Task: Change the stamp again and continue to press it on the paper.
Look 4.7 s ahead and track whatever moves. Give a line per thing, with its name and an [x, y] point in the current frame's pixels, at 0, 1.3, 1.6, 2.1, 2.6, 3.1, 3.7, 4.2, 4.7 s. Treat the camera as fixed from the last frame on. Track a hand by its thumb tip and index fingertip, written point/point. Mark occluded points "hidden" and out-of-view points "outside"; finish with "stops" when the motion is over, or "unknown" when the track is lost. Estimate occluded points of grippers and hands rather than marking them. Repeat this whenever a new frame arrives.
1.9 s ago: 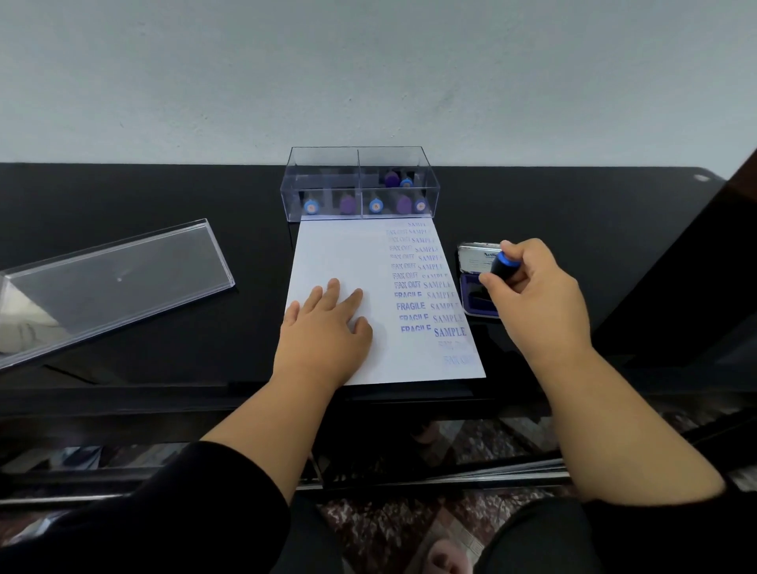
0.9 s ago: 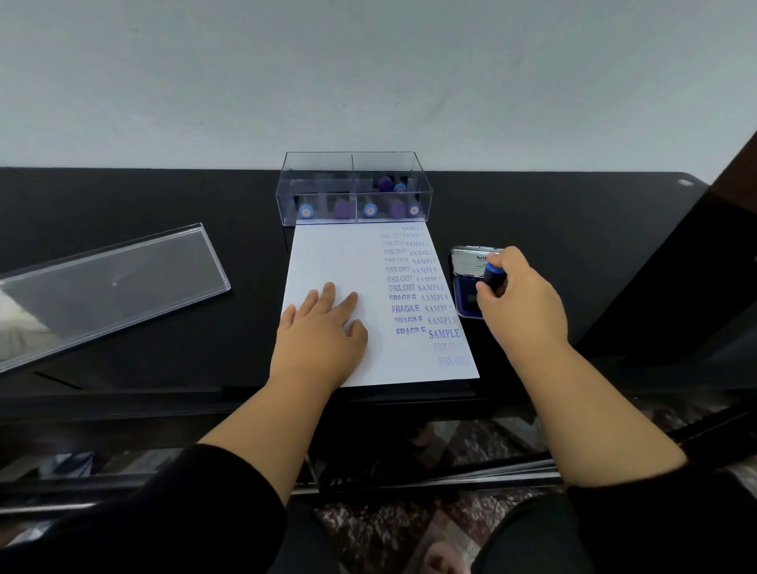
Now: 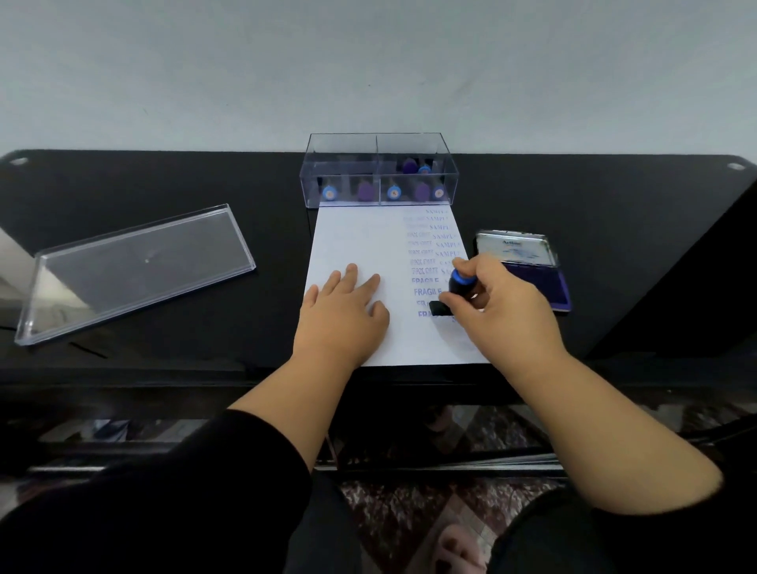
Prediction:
black stamp with blue cap: [457, 291] [496, 272] [509, 265] [511, 265] [512, 262] [526, 249] [519, 250] [495, 265] [452, 306]
left hand: [373, 296]/[375, 264] [374, 296]/[375, 265] [375, 295]/[376, 264] [375, 295]/[376, 264] [376, 295]/[376, 264] [377, 295]/[376, 263] [376, 295]/[377, 262] [376, 296]/[376, 264] [386, 310]/[378, 272]
right hand: [445, 293]/[450, 266] [483, 270]/[494, 253] [496, 264]/[509, 249] [498, 263]/[511, 245] [500, 261]/[515, 245] [520, 247]/[525, 224] [514, 249]/[517, 227] [487, 264]/[493, 241] [438, 307]/[444, 280]

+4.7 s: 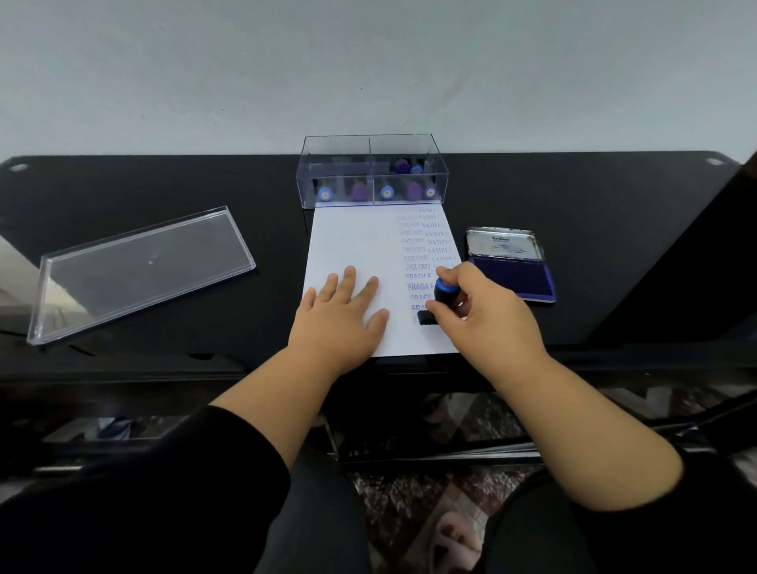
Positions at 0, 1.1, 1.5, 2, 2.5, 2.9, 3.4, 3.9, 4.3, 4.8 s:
black stamp with blue cap: [444, 299] [470, 286] [489, 285] [485, 285] [501, 274] [533, 256] [521, 256] [525, 254] [482, 286] [446, 317]
right hand: [430, 300]/[435, 275] [456, 286]/[465, 267] [476, 282]/[484, 257] [472, 280]/[482, 257] [487, 271]/[496, 251] [525, 254]/[534, 239] [518, 255]/[522, 237] [516, 253]/[524, 240] [469, 285]/[478, 271] [434, 315]/[439, 295]

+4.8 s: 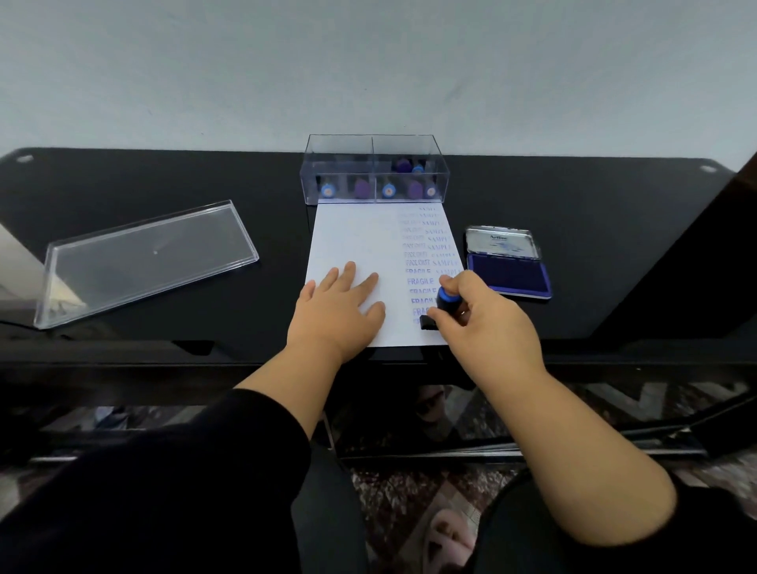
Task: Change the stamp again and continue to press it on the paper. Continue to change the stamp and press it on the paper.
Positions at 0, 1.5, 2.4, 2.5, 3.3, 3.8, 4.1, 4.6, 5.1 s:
black stamp with blue cap: [445, 308] [436, 312] [499, 277] [499, 277] [486, 268] [423, 193] [386, 146] [355, 126] [352, 152]
left hand: [377, 297]/[373, 265] [377, 296]/[374, 265] [377, 296]/[375, 266] [377, 296]/[375, 266] [377, 296]/[358, 261] [352, 258]/[332, 230] [329, 202]/[303, 175] [329, 154]/[321, 136] [329, 159]/[324, 139]
right hand: [433, 306]/[439, 286] [427, 307]/[430, 293] [485, 276]/[495, 255] [485, 276]/[495, 255] [471, 266]/[482, 240] [414, 192]/[421, 171] [390, 148]/[380, 133] [348, 127]/[351, 118] [348, 158]/[352, 145]

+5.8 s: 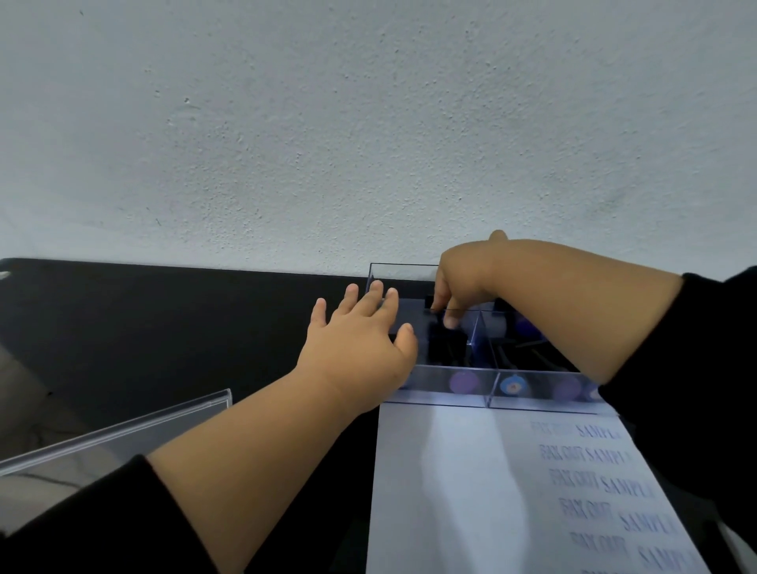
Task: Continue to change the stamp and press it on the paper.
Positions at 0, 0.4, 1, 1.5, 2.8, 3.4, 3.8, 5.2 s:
black stamp with purple cap: [524, 324] [524, 324] [518, 318] [514, 284] outside outside outside [561, 372]
left hand: [401, 316]/[394, 277] [393, 321]/[394, 276] [484, 322]/[474, 282] [478, 323]/[472, 284] outside/[464, 472] [501, 570]/[469, 469] [487, 525]/[461, 439] [457, 469]/[433, 395]
right hand: [441, 328]/[431, 308] [445, 276]/[446, 275] [501, 288]/[500, 297] [494, 281]/[499, 283] outside outside outside [540, 365]/[550, 339]

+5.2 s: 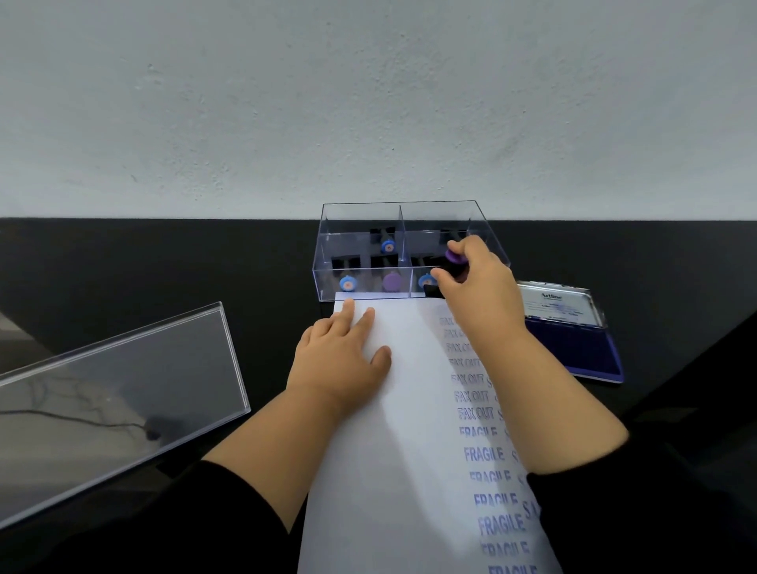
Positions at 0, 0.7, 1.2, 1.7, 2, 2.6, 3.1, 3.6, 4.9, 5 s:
black stamp with purple cap: [450, 269] [425, 276] [420, 280] [450, 267] [472, 265] [472, 265] [471, 267] [500, 269] [563, 317] [563, 313]
right hand: [437, 265]/[445, 249] [413, 276]/[420, 252] [410, 280]/[416, 257] [437, 269]/[447, 246] [456, 264]/[468, 248] [457, 262]/[469, 248] [456, 264]/[468, 248] [487, 268]/[497, 246] [556, 312]/[565, 288] [557, 308]/[566, 281]

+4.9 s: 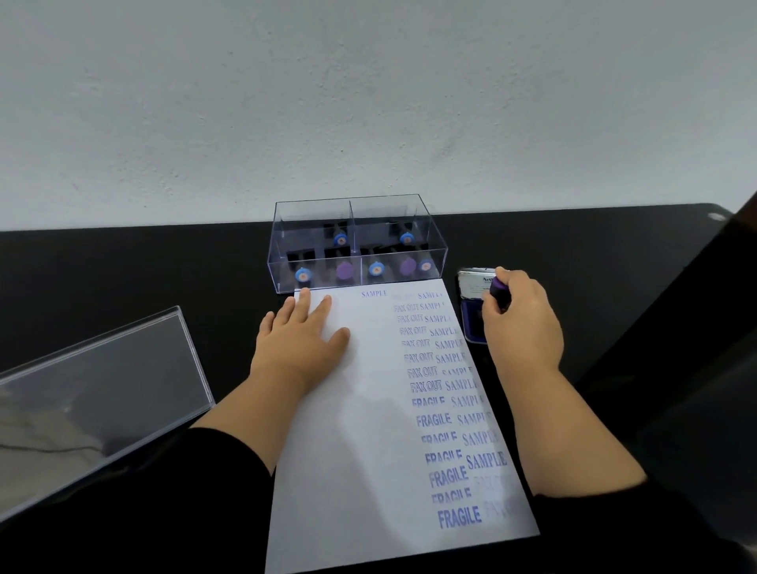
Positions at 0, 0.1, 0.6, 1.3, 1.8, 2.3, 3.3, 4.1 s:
black stamp with purple cap: [498, 296] [497, 292] [431, 258] [405, 267] [404, 268] [438, 253] [448, 256] [497, 285]
right hand: [492, 292]/[499, 270] [491, 288]/[499, 264] [422, 256]/[431, 235] [396, 267]/[404, 253] [396, 268]/[403, 255] [428, 251]/[439, 241] [436, 253]/[447, 241] [490, 280]/[496, 267]

